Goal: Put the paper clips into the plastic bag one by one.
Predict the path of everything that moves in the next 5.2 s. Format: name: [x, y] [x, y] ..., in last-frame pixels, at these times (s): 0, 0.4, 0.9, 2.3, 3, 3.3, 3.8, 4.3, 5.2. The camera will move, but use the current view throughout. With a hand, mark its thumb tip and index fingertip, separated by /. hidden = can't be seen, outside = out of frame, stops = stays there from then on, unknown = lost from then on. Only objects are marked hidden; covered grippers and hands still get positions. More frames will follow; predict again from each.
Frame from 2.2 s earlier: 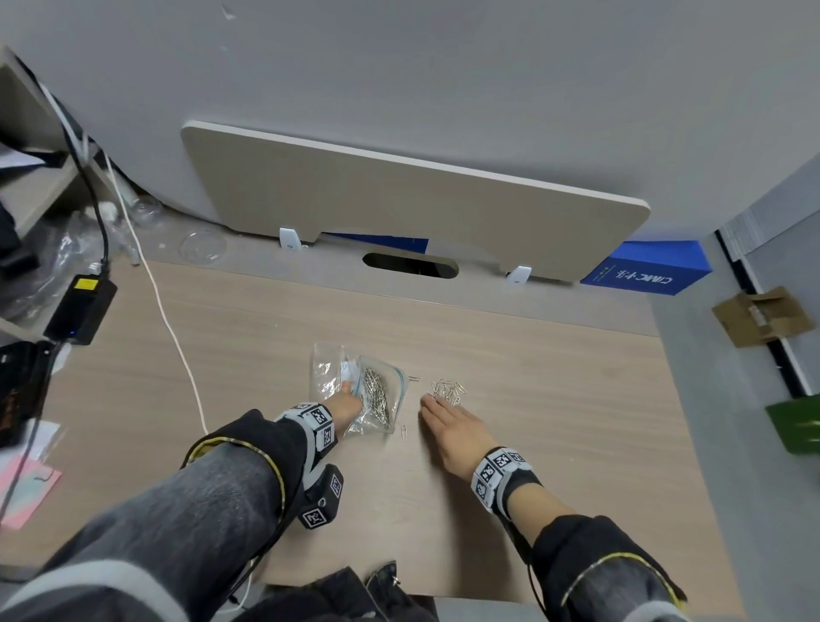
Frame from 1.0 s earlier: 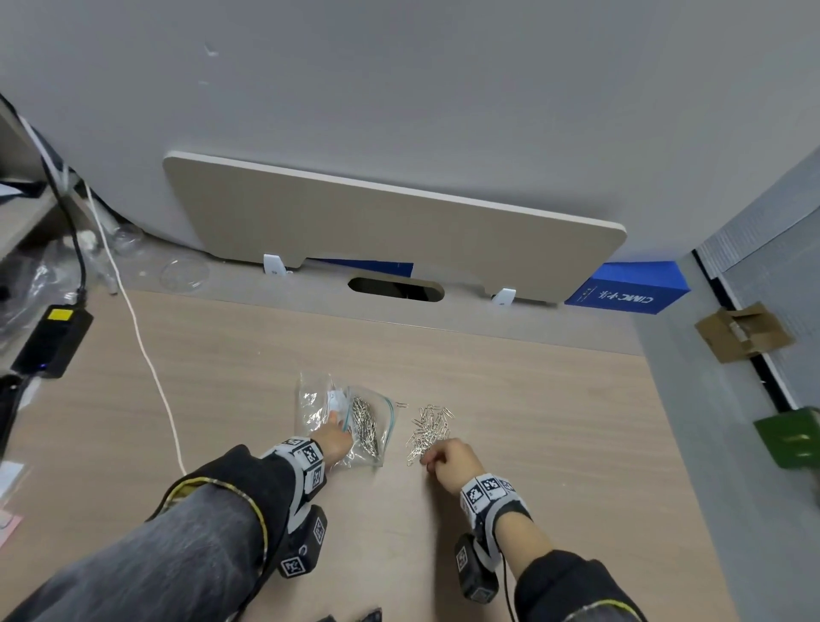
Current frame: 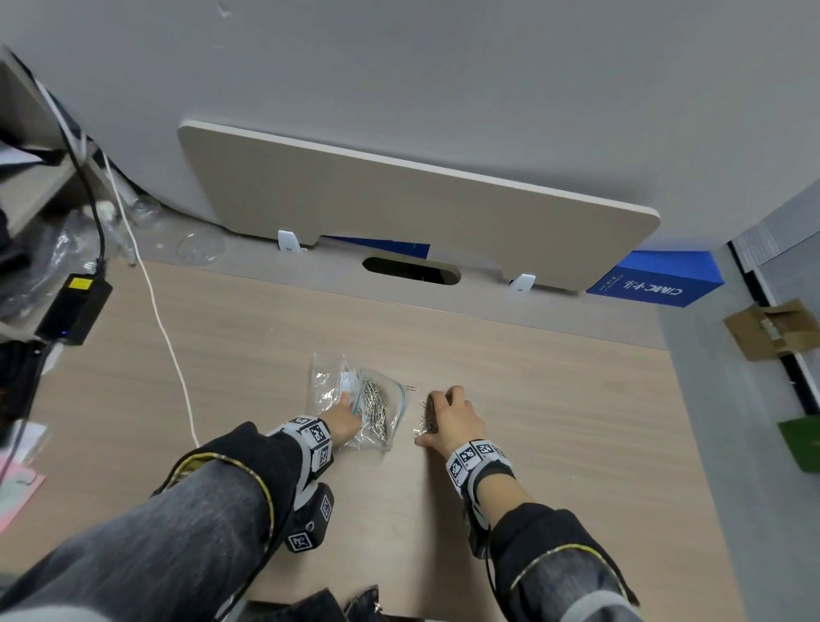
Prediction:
pile of silver paper clips: [427, 415] [421, 413] [421, 411] [453, 407] [449, 410] [434, 427] stops
left hand: [351, 417]/[342, 392] [352, 416]/[341, 390] [351, 417]/[341, 389] [353, 410]/[347, 416] [354, 410]/[345, 404] [356, 410]/[345, 404] [356, 412]/[345, 406] [353, 413]/[345, 405] [356, 415]/[343, 394]
right hand: [418, 442]/[434, 400] [438, 424]/[436, 417] [443, 420]/[437, 419] [420, 427]/[405, 386] [439, 452]/[423, 408] [452, 439]/[454, 398] [430, 451]/[452, 417] [442, 432]/[447, 426] [446, 436]/[445, 425]

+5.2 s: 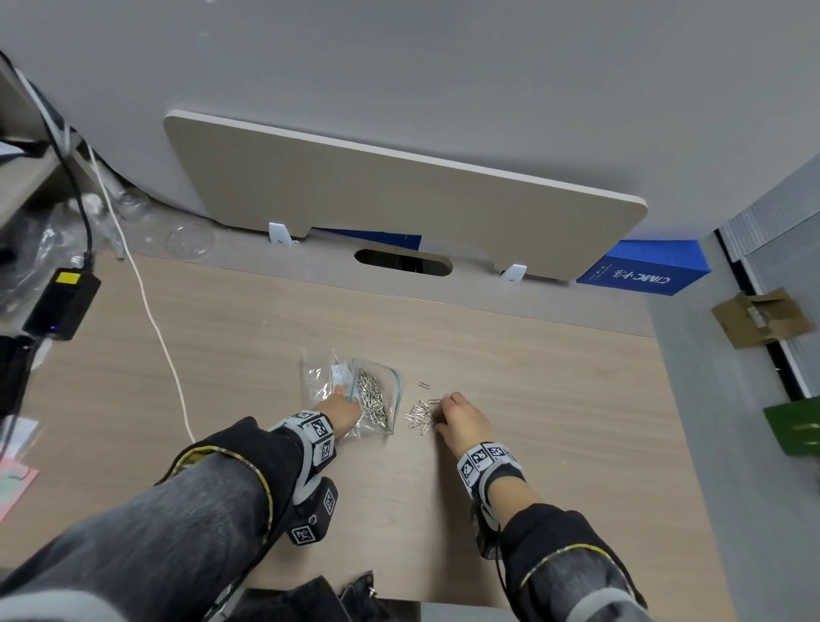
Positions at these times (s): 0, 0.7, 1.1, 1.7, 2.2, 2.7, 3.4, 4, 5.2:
pile of silver paper clips: [424, 413] [425, 415] [413, 423] [419, 411] [411, 411] [410, 412] [409, 416] [405, 411] [430, 418]
left hand: [350, 405]/[336, 385] [348, 406]/[340, 395] [350, 405]/[341, 397] [349, 403]/[337, 389] [349, 406]/[338, 380] [350, 405]/[336, 382] [355, 404]/[340, 385] [348, 397]/[338, 402] [360, 397]/[343, 387]
right hand: [439, 425]/[438, 414] [447, 414]/[443, 416] [389, 392]/[387, 395] [413, 433]/[431, 394] [416, 421]/[419, 405] [427, 409]/[428, 408] [382, 381]/[383, 391] [404, 424]/[407, 402] [416, 428]/[451, 414]

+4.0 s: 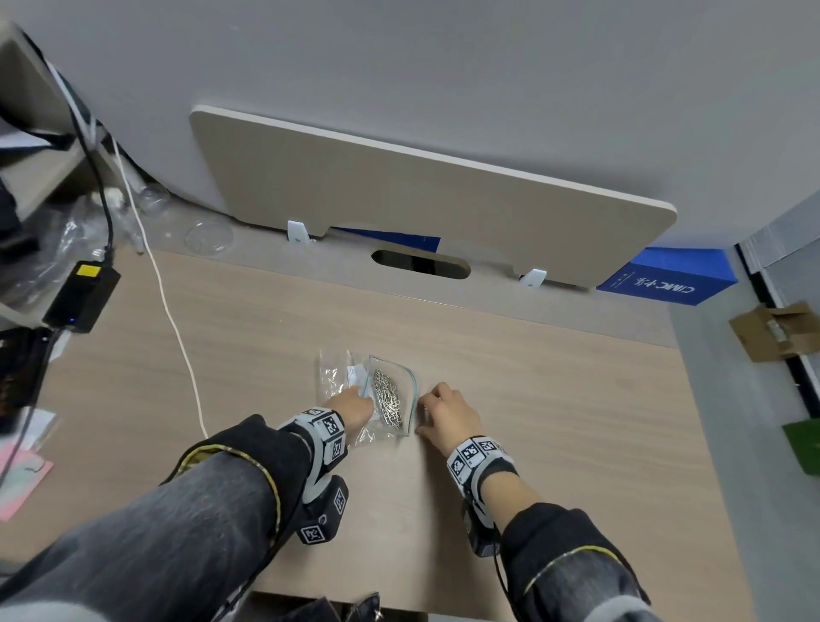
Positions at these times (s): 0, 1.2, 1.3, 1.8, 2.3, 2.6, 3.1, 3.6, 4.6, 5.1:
pile of silver paper clips: [422, 415] [447, 423] [443, 424] [440, 421] [446, 420] [444, 421] [441, 423] [442, 420] [427, 391] [431, 419]
left hand: [364, 399]/[353, 404] [376, 399]/[359, 388] stops
right hand: [420, 428]/[424, 406] [432, 433]/[468, 420] [435, 432]/[459, 421] [456, 425]/[455, 422] [456, 421]/[461, 417] [414, 392]/[419, 388] [459, 433]/[459, 432] [445, 429]/[459, 428] [426, 401]/[428, 401] [449, 379]/[443, 379]

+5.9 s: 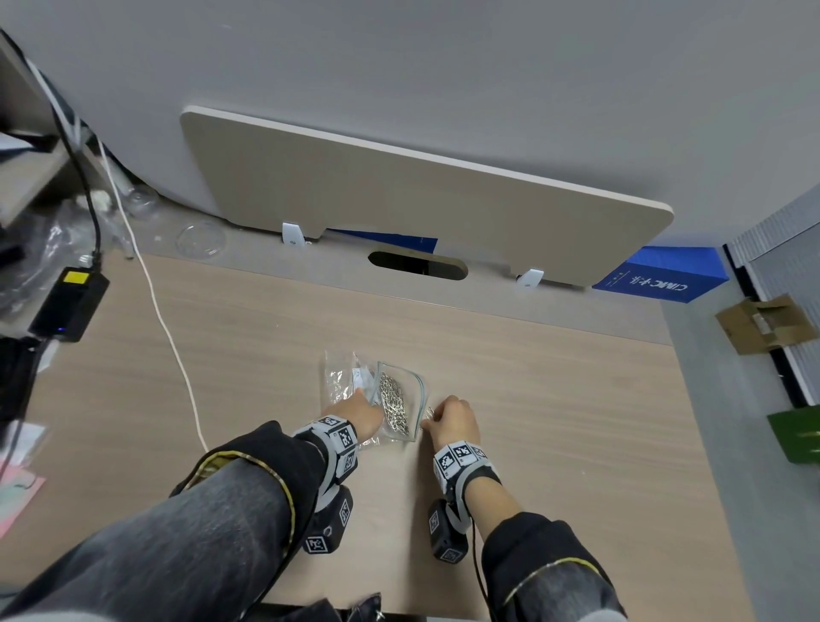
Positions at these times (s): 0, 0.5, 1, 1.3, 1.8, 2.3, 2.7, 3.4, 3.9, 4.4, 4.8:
pile of silver paper clips: [429, 415] [429, 414] [432, 413] [441, 397] [437, 413] [434, 429] [433, 428] [437, 406] hidden hidden hidden
right hand: [424, 422]/[438, 415] [434, 417]/[438, 419] [433, 422]/[438, 421] [443, 407]/[448, 409] [408, 387]/[410, 396] [434, 437]/[445, 433] [438, 433]/[440, 433] [436, 413]/[446, 420] [413, 386]/[410, 393] [440, 454]/[459, 449] [444, 450]/[446, 449]

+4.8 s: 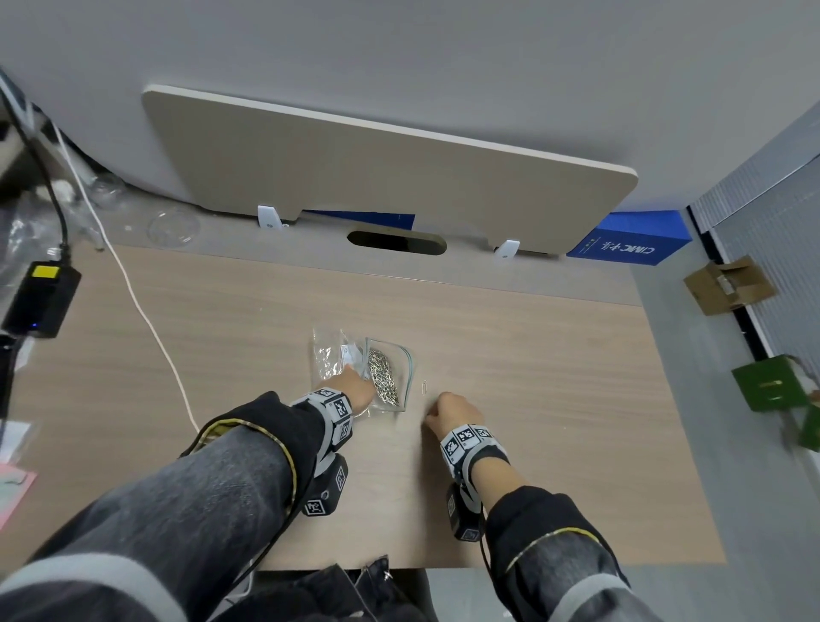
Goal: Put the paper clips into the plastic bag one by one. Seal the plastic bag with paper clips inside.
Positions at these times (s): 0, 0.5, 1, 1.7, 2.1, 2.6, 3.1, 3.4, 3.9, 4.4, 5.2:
clear zip plastic bag: [365, 371] [364, 370] [365, 371] [365, 371] [364, 371] [362, 372] [370, 372] [378, 328] [430, 282] [444, 250] [459, 268]
left hand: [366, 383]/[346, 368] [365, 381]/[346, 364] [365, 380]/[347, 367] [367, 379]/[348, 363] [366, 380]/[346, 365] [366, 382]/[348, 370] [367, 369]/[361, 387] [364, 314]/[364, 323] [413, 265]/[418, 261] [421, 203]/[417, 150] [446, 229]/[443, 236]
right hand: [434, 416]/[436, 416] [429, 382]/[431, 392] [424, 387]/[427, 391] [427, 388]/[430, 390] [427, 394]/[432, 394] [392, 361]/[393, 364] [408, 361]/[408, 354] [418, 313]/[419, 321] [420, 246]/[423, 237] [469, 239]/[480, 249] [477, 235]/[480, 240]

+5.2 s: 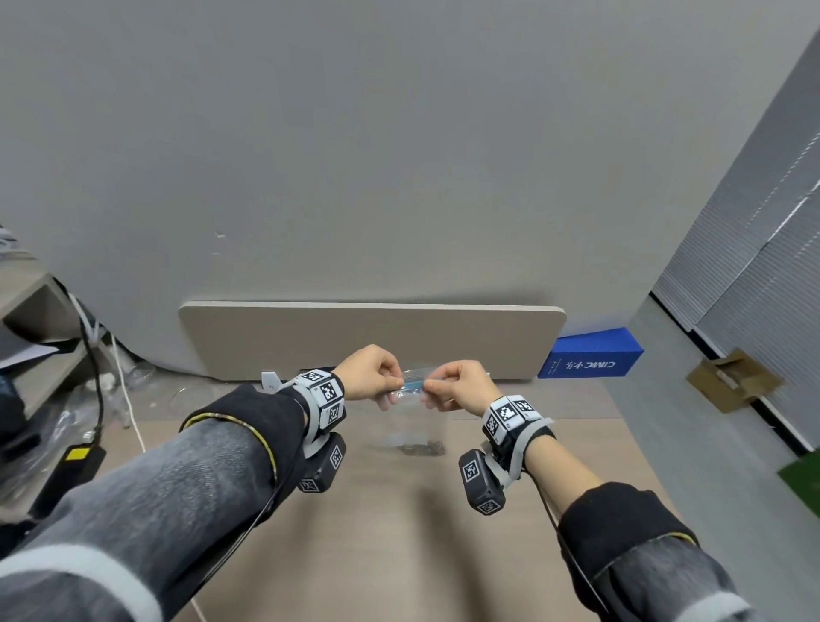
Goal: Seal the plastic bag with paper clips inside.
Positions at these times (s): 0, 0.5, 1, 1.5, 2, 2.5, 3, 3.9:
clear zip plastic bag: [414, 413] [394, 435] [404, 461] [411, 463] [416, 459] [423, 456] [421, 456] [414, 456]
left hand: [400, 383]/[397, 389] [402, 402]/[399, 405] [408, 433]/[406, 436] [423, 433]/[419, 437] [408, 434]/[400, 434] [378, 430]/[381, 430] [392, 425]/[396, 427] [401, 423]/[394, 426]
right hand: [426, 384]/[428, 388] [427, 412]/[429, 406] [427, 439]/[432, 436] [433, 441]/[438, 440] [445, 433]/[450, 435] [466, 425]/[470, 429] [436, 432]/[439, 427] [408, 420]/[416, 422]

